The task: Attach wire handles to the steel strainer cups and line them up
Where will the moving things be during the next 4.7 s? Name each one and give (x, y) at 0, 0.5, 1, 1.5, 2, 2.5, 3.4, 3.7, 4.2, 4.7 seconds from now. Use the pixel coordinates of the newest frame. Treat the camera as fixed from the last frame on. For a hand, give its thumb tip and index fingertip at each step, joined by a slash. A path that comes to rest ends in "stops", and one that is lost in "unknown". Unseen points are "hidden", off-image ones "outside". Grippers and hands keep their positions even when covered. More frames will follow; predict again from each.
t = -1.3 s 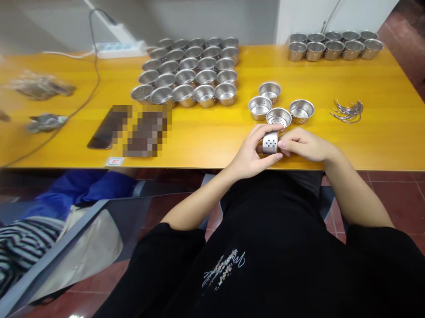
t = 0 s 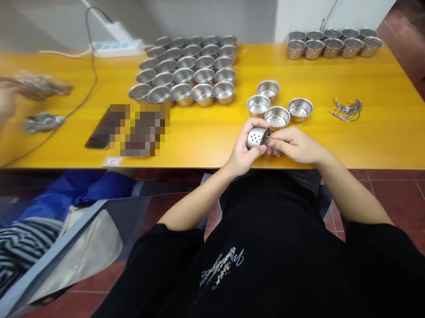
perforated steel strainer cup: (258, 138) (257, 140) (255, 138) (256, 139) (256, 136) (256, 135) (261, 138) (259, 137) (257, 131) (257, 126)
left hand: (269, 149)/(267, 128) (274, 147)/(267, 132) (276, 150)/(266, 131) (272, 146)/(266, 131) (274, 145)/(266, 130) (271, 142)/(263, 123) (266, 140)/(268, 125) (260, 136)/(267, 122) (270, 140)/(263, 117) (263, 131)/(256, 114)
right hand: (265, 145)/(273, 156) (261, 151)/(268, 161) (262, 151)/(265, 163) (261, 151)/(263, 163) (262, 149)/(267, 158) (267, 135)/(267, 136) (271, 131)/(268, 131) (269, 133)/(262, 134) (270, 143)/(268, 149) (266, 139)/(271, 139)

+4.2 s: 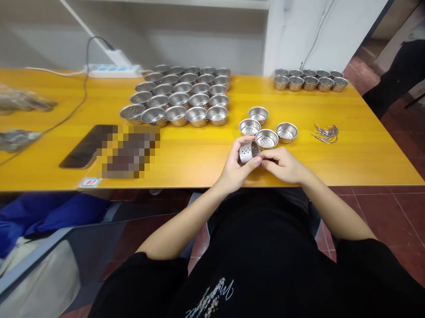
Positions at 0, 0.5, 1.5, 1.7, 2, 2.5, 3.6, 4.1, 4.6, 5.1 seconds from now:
perforated steel strainer cup: (249, 152) (248, 147) (261, 64) (265, 82) (264, 80) (265, 75) stops
perforated steel strainer cup: (287, 133) (287, 133) (287, 133) (287, 133) (287, 133) (287, 133) (287, 133) (296, 137) (267, 164) (268, 165)
left hand: (261, 161)/(254, 140) (255, 152)/(247, 136) (263, 160)/(254, 138) (266, 163)/(262, 144) (267, 164)/(264, 145) (264, 165)/(263, 147) (268, 170)/(270, 168) (270, 173)/(272, 163) (275, 181)/(269, 146) (274, 180)/(272, 149)
right hand: (261, 163)/(259, 169) (257, 160)/(262, 159) (265, 67)/(265, 70) (265, 80)/(270, 78) (259, 88)/(262, 79) (256, 93)/(260, 86) (259, 89)/(261, 92) (298, 133)/(295, 132) (282, 145)/(280, 142) (326, 145)/(327, 146)

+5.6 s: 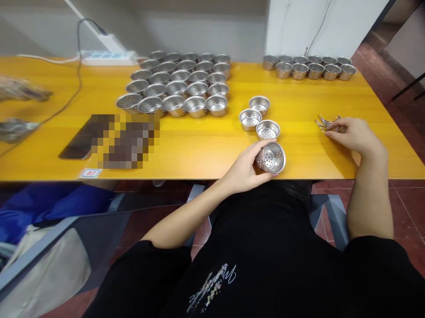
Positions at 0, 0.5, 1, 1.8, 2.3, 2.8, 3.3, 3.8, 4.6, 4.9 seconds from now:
perforated steel strainer cup: (271, 158) (271, 158) (271, 157) (272, 158) (272, 158) (272, 158) (272, 159) (273, 160) (267, 150) (269, 137)
curved wire handle: hidden hidden hidden (343, 119) (330, 121) (327, 121) (311, 129) (307, 127) (290, 142) (289, 138)
left hand: (277, 175)/(276, 142) (277, 175)/(276, 142) (278, 174)/(274, 142) (277, 174)/(276, 142) (275, 174)/(276, 142) (277, 174)/(275, 143) (278, 175)/(275, 144) (278, 177)/(276, 145) (273, 167)/(269, 134) (271, 155)/(271, 125)
right hand: (327, 134)/(328, 134) (334, 125)/(335, 127) unknown

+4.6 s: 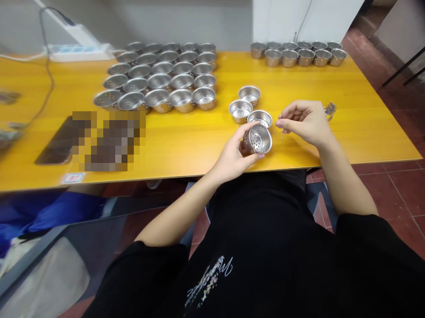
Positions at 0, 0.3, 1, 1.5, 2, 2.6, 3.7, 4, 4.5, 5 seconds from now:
perforated steel strainer cup: (258, 140) (259, 128) (253, 101) (255, 113) (252, 109) (253, 109) (253, 109) (255, 111) (256, 114) (256, 115)
curved wire handle: (282, 132) (281, 128) (273, 101) (267, 107) (264, 109) (265, 110) (264, 110) (264, 112) hidden hidden
left hand: (266, 158)/(260, 125) (264, 146)/(262, 115) (257, 124)/(257, 91) (254, 131)/(257, 105) (252, 128)/(257, 100) (252, 128)/(259, 99) (252, 129)/(259, 99) (255, 131)/(261, 101) (257, 133)/(262, 103) (256, 134)/(261, 105)
right hand: (270, 124)/(282, 120) (269, 121)/(279, 119) (262, 92)/(273, 95) (262, 99)/(271, 100) (268, 101)/(266, 109) (269, 103)/(270, 115) (265, 108)/(265, 121) (262, 109)/(273, 119) (257, 113)/(273, 116) (255, 113)/(271, 113)

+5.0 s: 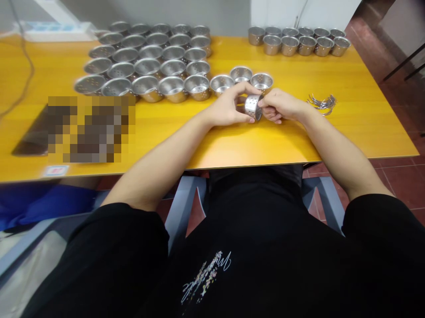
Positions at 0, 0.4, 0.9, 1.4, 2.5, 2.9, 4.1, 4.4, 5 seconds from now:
left hand: (252, 127)/(258, 96) (253, 127)/(258, 95) (255, 127)/(262, 93) (260, 127)/(267, 94) (260, 127)/(266, 95) (260, 126)/(266, 93) (257, 120)/(260, 89) (261, 127)/(265, 93) (262, 121)/(263, 91)
right hand: (251, 104)/(269, 104) (252, 106)/(269, 105) (254, 101)/(271, 107) (252, 103)/(272, 111) (252, 105)/(270, 114) (253, 103)/(272, 114) (258, 112)/(261, 111) (256, 117)/(261, 116) (257, 101)/(265, 104)

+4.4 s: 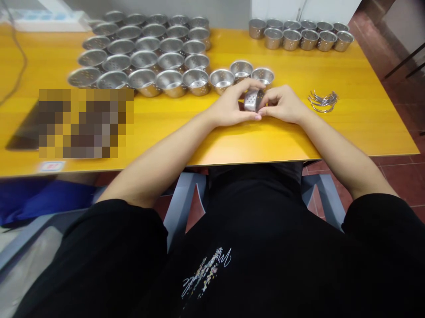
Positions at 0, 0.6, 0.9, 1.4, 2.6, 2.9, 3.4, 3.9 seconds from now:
left hand: (261, 123)/(265, 88) (262, 117)/(264, 86) (260, 111)/(263, 83) (259, 118)/(260, 87) (262, 119)/(264, 89) (260, 118)/(264, 89) (262, 107)/(263, 83) unknown
right hand: (256, 114)/(261, 112) (258, 96)/(265, 100) (259, 94)/(264, 91) (258, 115)/(259, 112) (252, 109)/(263, 110) (253, 102)/(263, 104) (255, 93)/(265, 90) (256, 110)/(261, 108)

